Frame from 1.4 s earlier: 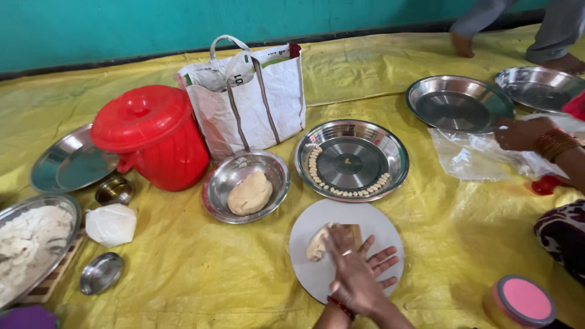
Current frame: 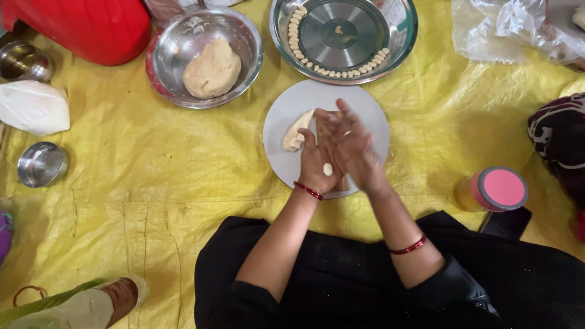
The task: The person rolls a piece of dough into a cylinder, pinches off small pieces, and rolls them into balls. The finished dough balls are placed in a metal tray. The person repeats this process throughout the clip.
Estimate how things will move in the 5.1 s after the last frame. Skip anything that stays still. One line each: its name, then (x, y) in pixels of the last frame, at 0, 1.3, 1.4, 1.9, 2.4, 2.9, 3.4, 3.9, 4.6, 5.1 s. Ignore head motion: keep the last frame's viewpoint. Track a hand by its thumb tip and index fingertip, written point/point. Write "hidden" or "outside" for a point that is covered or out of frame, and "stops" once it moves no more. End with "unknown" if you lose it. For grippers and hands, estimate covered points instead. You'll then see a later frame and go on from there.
elongated dough roll: (297, 132) (297, 132) (297, 132) (297, 132) (297, 132) (297, 132) (297, 132) (317, 123) (321, 169) (314, 170)
small dough piece: (328, 169) (335, 145) (333, 144) (334, 127) (333, 116) (390, 42) stops
left hand: (299, 130)/(341, 121) (327, 153)/(319, 133) (330, 152)/(321, 132) (331, 161)/(322, 132) (331, 158)/(322, 132) (337, 161)/(322, 132) (335, 158)/(322, 130) (311, 137)/(306, 127) (337, 150)/(342, 158) (337, 146)/(339, 160)
right hand: (366, 137)/(340, 109) (338, 148)/(343, 141) (336, 148)/(338, 134) (336, 128)/(340, 105) (339, 124)/(342, 117) (393, 48)/(398, 43) (399, 45)/(405, 43) (405, 120)/(399, 114) (341, 155)/(341, 146) (342, 152)/(338, 144)

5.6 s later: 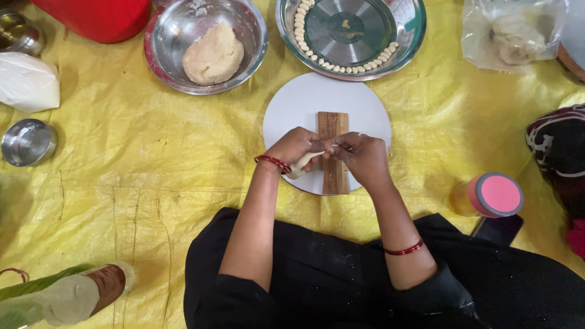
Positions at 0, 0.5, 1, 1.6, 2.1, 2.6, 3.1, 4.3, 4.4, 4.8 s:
elongated dough roll: (303, 163) (300, 166) (290, 146) (301, 122) stops
small dough piece: hidden hidden (352, 139) (329, 148) hidden hidden hidden (322, 159) (320, 156) (353, 130)
left hand: (330, 143)/(328, 153) (330, 145)/(329, 156) (300, 116)/(305, 126) (314, 116)/(351, 116) (347, 138)/(356, 109) (289, 109)/(343, 95) (298, 110)/(340, 99) (293, 115)/(349, 106) (289, 116)/(338, 104) (337, 139)/(325, 134)
right hand: (329, 147)/(331, 143) (333, 154)/(333, 142) (354, 135)/(346, 148) (328, 153)/(339, 139) (318, 160)/(327, 111) (292, 181)/(303, 124) (300, 173)/(313, 118) (331, 156)/(333, 134) (326, 164)/(327, 147) (352, 134)/(354, 126)

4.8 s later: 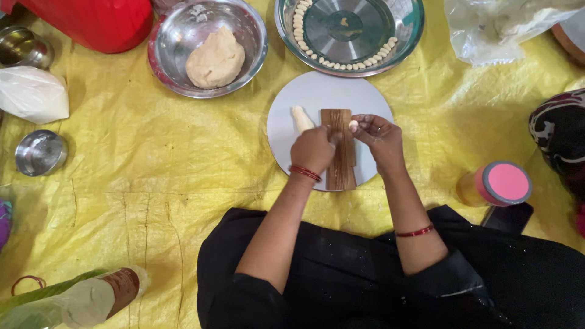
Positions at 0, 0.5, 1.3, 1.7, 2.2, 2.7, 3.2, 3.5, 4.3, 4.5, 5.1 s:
elongated dough roll: (303, 121) (303, 121) (303, 121) (303, 121) (303, 121) (303, 121) (303, 121) (310, 133) (329, 163) (328, 162) (325, 146)
small dough piece: (354, 124) (339, 136) (338, 118) (338, 112) (404, 29) (394, 46) (393, 34) stops
left hand: (338, 134)/(326, 130) (334, 159)/(320, 131) (334, 155)/(319, 132) (333, 155)/(318, 132) (335, 158)/(319, 131) (333, 157)/(320, 130) (329, 133)/(327, 124) (326, 133)/(295, 104) (321, 152)/(316, 139) (327, 165)/(320, 144) (336, 169)/(343, 133)
right hand: (353, 128)/(355, 120) (339, 137)/(342, 127) (338, 110)/(344, 94) (336, 115)/(341, 109) (402, 30)/(406, 25) (393, 36)/(403, 36) (424, 71)/(420, 69) (373, 130)/(368, 127) (335, 146)/(341, 136) (330, 148)/(338, 140) (324, 149)/(325, 141)

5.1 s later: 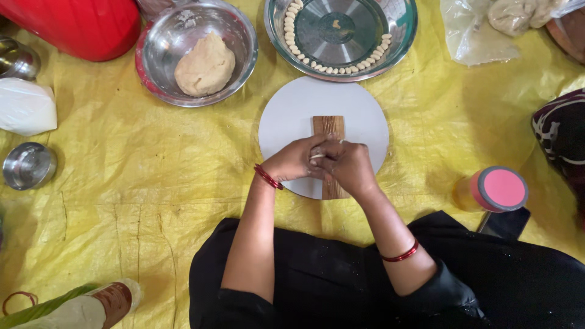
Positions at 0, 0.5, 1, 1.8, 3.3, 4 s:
elongated dough roll: (316, 158) (293, 174) (290, 177) (295, 172) hidden (328, 158)
small dough piece: hidden hidden hidden (370, 136) hidden (357, 133)
left hand: (329, 178)/(335, 141) (320, 139)/(322, 157) (321, 147)/(313, 162) (320, 135)/(315, 149) (349, 135)/(339, 106) (296, 134)/(289, 98)
right hand: (317, 159)/(317, 150) (323, 149)/(319, 141) (322, 153)/(321, 140) (377, 135)/(362, 143) (369, 135)/(345, 111) (321, 194)/(313, 126)

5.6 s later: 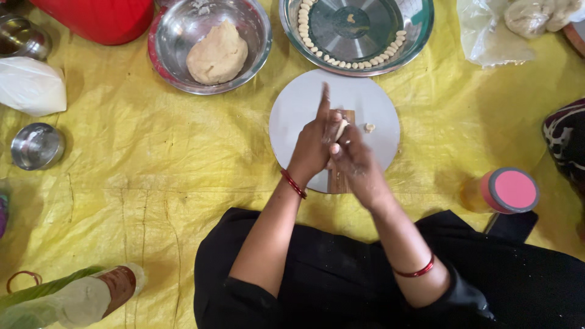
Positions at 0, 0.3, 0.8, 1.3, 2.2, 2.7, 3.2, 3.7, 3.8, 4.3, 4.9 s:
elongated dough roll: (340, 131) (319, 167) (298, 181) (309, 179) (307, 174) (306, 176) (298, 180) (303, 175) (307, 175) (316, 172) (292, 95)
small dough piece: hidden hidden hidden (363, 166) (373, 118) (379, 117) stops
small dough piece: hidden hidden hidden hidden hidden hidden hidden hidden hidden (354, 137) (351, 163)
left hand: (341, 114)/(327, 86) (345, 122)/(347, 151) (343, 149)/(335, 163) (349, 155)/(344, 167) (345, 140)/(342, 132) (344, 144)/(342, 157) (341, 151)/(336, 165) (341, 146)/(333, 160) (341, 145)/(336, 158) (346, 142)/(344, 158) (308, 105)/(300, 93)
right hand: (335, 145)/(341, 118) (346, 144)/(348, 134) (346, 154)/(343, 146) (370, 168)/(372, 166) (374, 139)/(373, 123) (347, 147)/(348, 138) (342, 155)/(345, 150) (349, 158)/(353, 153) (353, 152)/(359, 147) (362, 151)/(362, 135) (354, 162)/(358, 163)

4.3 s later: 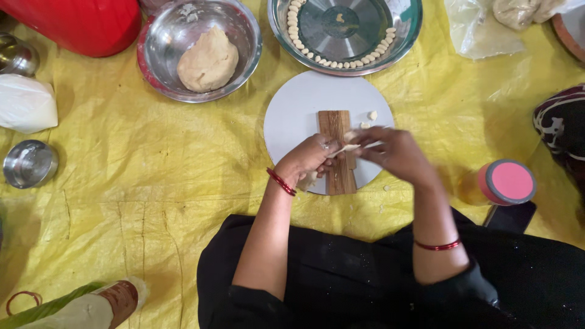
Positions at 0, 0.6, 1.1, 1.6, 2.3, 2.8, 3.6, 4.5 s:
elongated dough roll: (314, 173) (286, 98) (289, 115) stops
small dough piece: (350, 136) (348, 163) (347, 126) hidden hidden hidden (334, 167) (358, 132)
left hand: (342, 142)/(341, 158) (302, 107)/(294, 95) (314, 115)/(296, 99) (331, 127)/(335, 97) (303, 131)/(336, 111) (324, 128)/(345, 108) (320, 124)/(346, 131) (324, 143)/(313, 123)
right hand: (358, 151)/(357, 134) (351, 162)/(355, 162) (353, 139)/(349, 132) (332, 145)/(332, 119) (322, 175)/(320, 122) (325, 169)/(330, 111) (345, 143)/(328, 109) (351, 137)/(358, 132)

